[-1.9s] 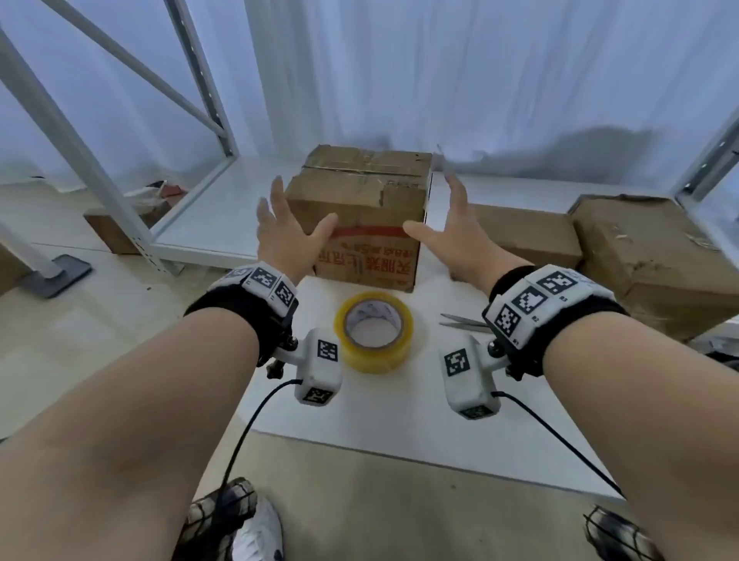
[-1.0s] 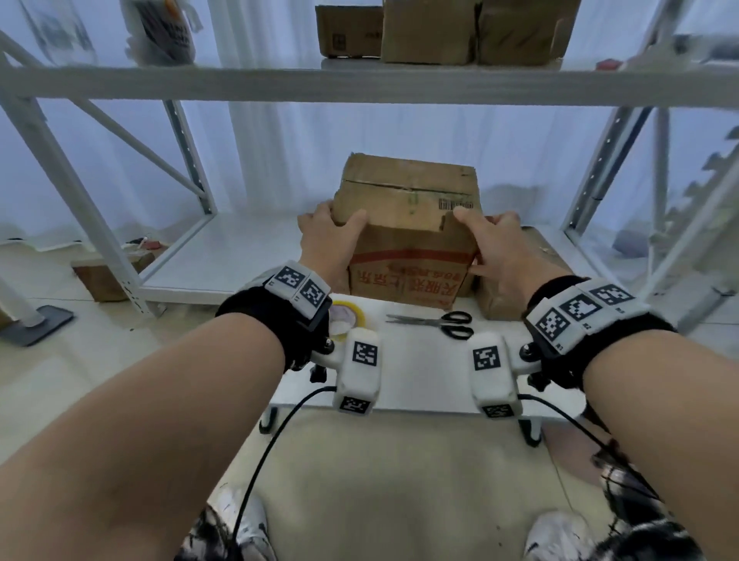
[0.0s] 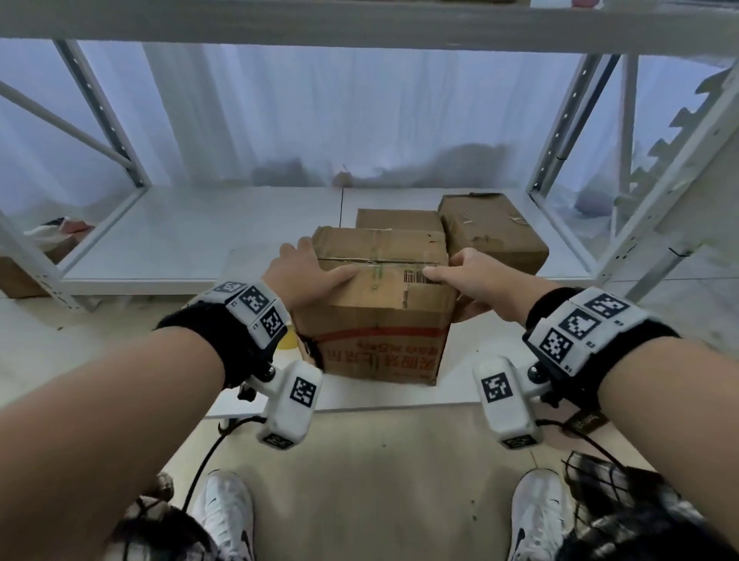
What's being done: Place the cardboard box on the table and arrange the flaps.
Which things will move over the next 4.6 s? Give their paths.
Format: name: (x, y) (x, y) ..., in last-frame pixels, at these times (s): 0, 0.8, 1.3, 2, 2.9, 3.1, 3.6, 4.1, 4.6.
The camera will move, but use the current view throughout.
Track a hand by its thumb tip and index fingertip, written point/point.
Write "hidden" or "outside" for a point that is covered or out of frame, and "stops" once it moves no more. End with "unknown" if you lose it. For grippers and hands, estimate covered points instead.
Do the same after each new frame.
cardboard box with red print: (376, 303) (357, 312) (352, 314) stops
left hand: (358, 266)/(310, 246) (371, 278)/(379, 266) (383, 294)/(383, 290) (383, 299)/(386, 295) (393, 315)/(396, 288) (386, 305)/(387, 281) (391, 304)/(397, 283) (375, 309)/(387, 284) (381, 313)/(386, 289)
right hand: (423, 270)/(441, 269) (406, 279)/(422, 262) (397, 297)/(406, 298) (386, 301)/(408, 302) (406, 323)/(411, 287) (399, 313)/(408, 285) (400, 314)/(410, 286) (390, 293)/(388, 288) (394, 295)/(407, 304)

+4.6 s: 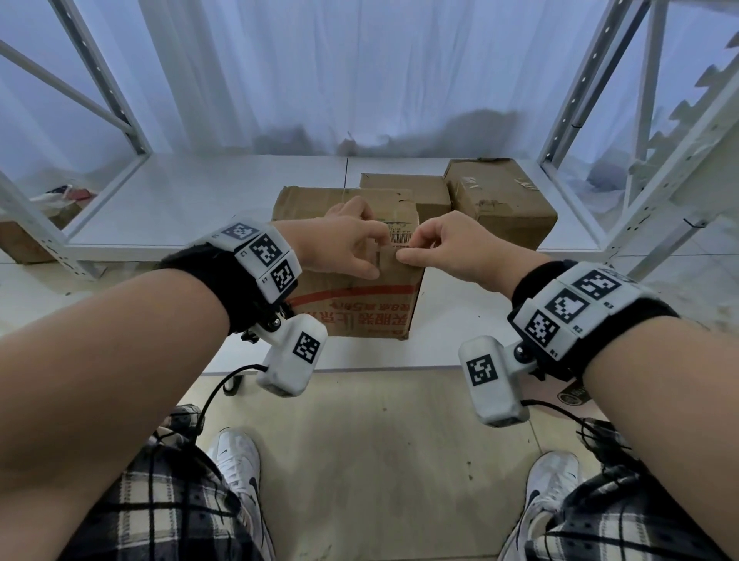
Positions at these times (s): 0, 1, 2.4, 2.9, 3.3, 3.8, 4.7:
left hand: (381, 272)/(387, 249) (375, 260)/(374, 237) (389, 251)/(389, 243) (397, 262)/(396, 243) (397, 267)/(400, 247) (398, 268)/(395, 248) (392, 266)/(413, 241)
right hand: (395, 254)/(408, 263) (372, 252)/(397, 236) (419, 259)/(409, 234) (414, 243)/(418, 244) (406, 260)/(412, 247) (404, 258)/(408, 247) (414, 236)/(417, 246)

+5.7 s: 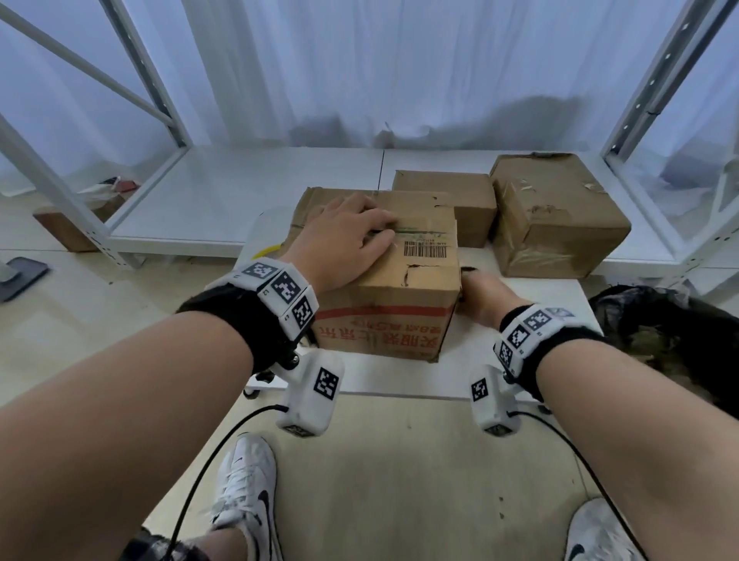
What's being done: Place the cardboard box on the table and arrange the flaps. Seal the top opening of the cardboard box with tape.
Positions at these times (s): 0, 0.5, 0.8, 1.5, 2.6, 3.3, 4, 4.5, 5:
yellow tape roll: (267, 252) hidden hidden hidden hidden hidden hidden (286, 275) (265, 169)
black-handled scissors: (466, 283) (496, 359) stops
left hand: (393, 228)/(399, 212) (417, 295)/(420, 228) (418, 275)/(431, 239) (415, 278)/(431, 264) (411, 274)/(420, 254) (407, 275)/(430, 269) (404, 257)/(375, 206) (299, 292)/(293, 265) (269, 186)/(263, 149)
right hand: (457, 297)/(455, 296) (478, 246)/(469, 249) (448, 269)/(447, 247) (439, 268)/(446, 263) (425, 255)/(445, 254) (455, 246)/(451, 248) (474, 233)/(481, 242) (378, 216)/(371, 212) (363, 187)/(370, 163)

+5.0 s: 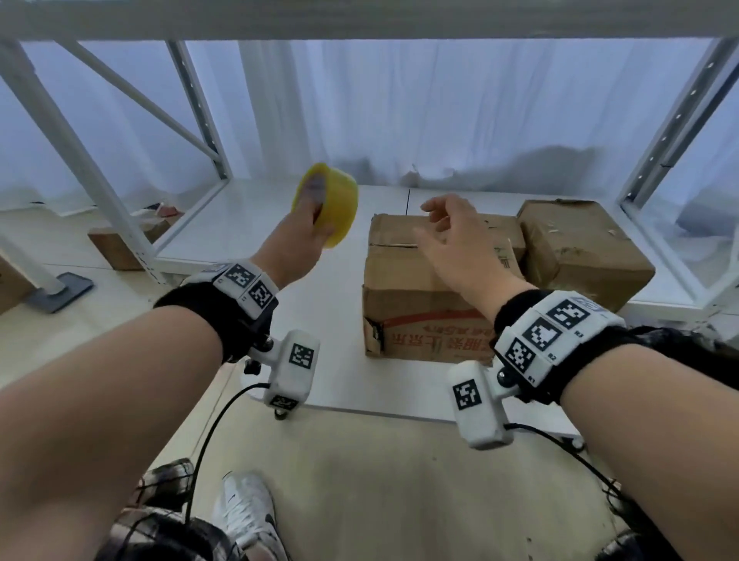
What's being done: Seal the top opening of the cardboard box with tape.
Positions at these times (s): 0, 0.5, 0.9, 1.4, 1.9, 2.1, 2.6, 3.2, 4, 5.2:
yellow tape roll: (326, 205) (463, 228) (473, 226) (469, 229) (465, 233) (469, 236) (475, 233) (477, 233) (489, 273) (564, 327)
left hand: (330, 220)/(325, 188) (436, 254)/(449, 240) (450, 249)/(452, 240) (465, 235)/(460, 233) (481, 213)/(463, 222) (484, 223)/(469, 229) (484, 219)/(469, 222) (489, 218)/(474, 223) (513, 223)/(507, 197) (513, 269)/(495, 282)
right hand: (416, 225)/(422, 205) (461, 246)/(495, 183) (483, 236)/(508, 192) (483, 237)/(497, 201) (484, 225)/(493, 205) (510, 217)/(510, 219) (508, 210)/(511, 206) (515, 206)/(510, 214) (502, 200)/(516, 200) (511, 308)/(520, 273)

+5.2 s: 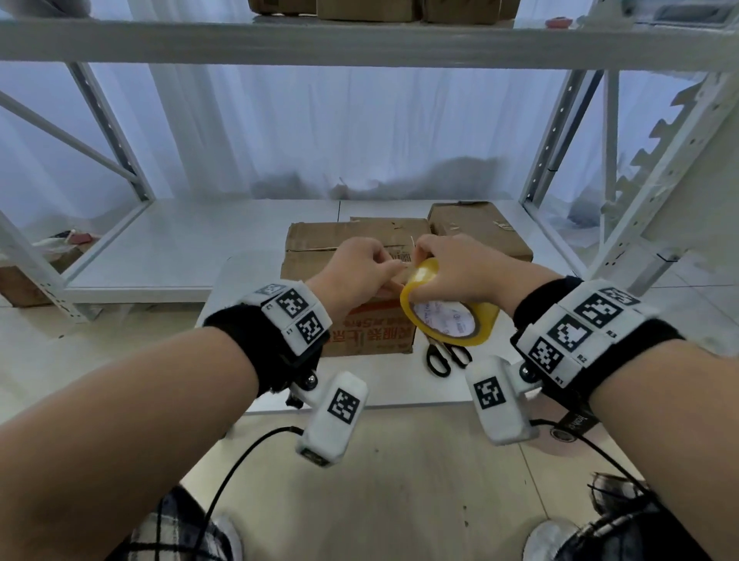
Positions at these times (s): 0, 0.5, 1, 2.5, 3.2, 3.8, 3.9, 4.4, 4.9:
cardboard box with red print: (354, 289) (354, 289) (354, 289) (272, 271) (277, 262) stops
yellow tape roll: (449, 305) (448, 309) (414, 343) (350, 308) (389, 303) (380, 325) (390, 330) (379, 346) (372, 363)
black-handled scissors: (441, 350) (441, 350) (441, 350) (441, 350) (441, 350) (441, 350) (441, 350) (441, 350) (430, 338)
left hand: (405, 261)/(393, 273) (411, 240)/(407, 252) (409, 279)/(401, 272) (337, 281)/(322, 244) (401, 278)/(395, 258) (399, 286)/(394, 255) (402, 291)/(405, 253) (395, 309)/(403, 271) (391, 333)/(399, 299)
right hand: (405, 294)/(412, 264) (418, 247)/(422, 255) (398, 288)/(406, 291) (345, 259)/(349, 263) (400, 244)/(403, 251) (406, 237)/(411, 242) (404, 236)/(408, 243) (408, 253)/(416, 233) (441, 357)/(455, 337)

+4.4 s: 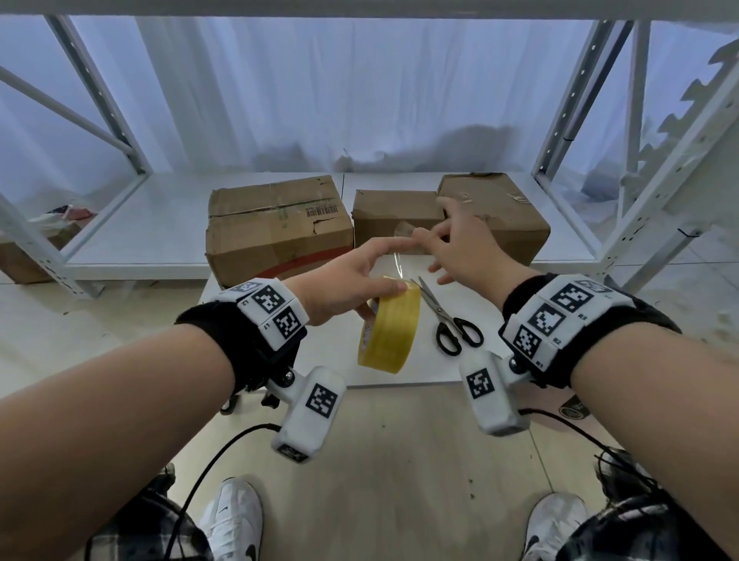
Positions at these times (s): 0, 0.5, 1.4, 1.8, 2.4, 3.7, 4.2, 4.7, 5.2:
yellow tape roll: (389, 325) (382, 342) (387, 325) (383, 333) (376, 336) (362, 337) (365, 332) (363, 337) (374, 337)
black-handled scissors: (448, 320) (441, 316) (457, 292) (482, 313) (456, 309) (462, 308) (453, 307) stops
small piece of clear tape: hidden hidden hidden hidden hidden (393, 259) (404, 255) (433, 242) (394, 172)
left hand: (407, 287)/(415, 246) (401, 312)/(410, 276) (398, 293)/(402, 261) (402, 300)/(409, 264) (399, 309)/(409, 269) (384, 314)/(391, 259) (391, 311)/(406, 258) (390, 330)/(418, 282) (339, 223)/(332, 210)
right hand: (420, 226)/(429, 205) (451, 335)/(465, 314) (455, 316)/(451, 304) (482, 333)/(465, 320) (452, 326)/(443, 315) (457, 332)/(478, 316) (402, 267)/(404, 248) (442, 240)/(444, 243) (384, 225)/(396, 183)

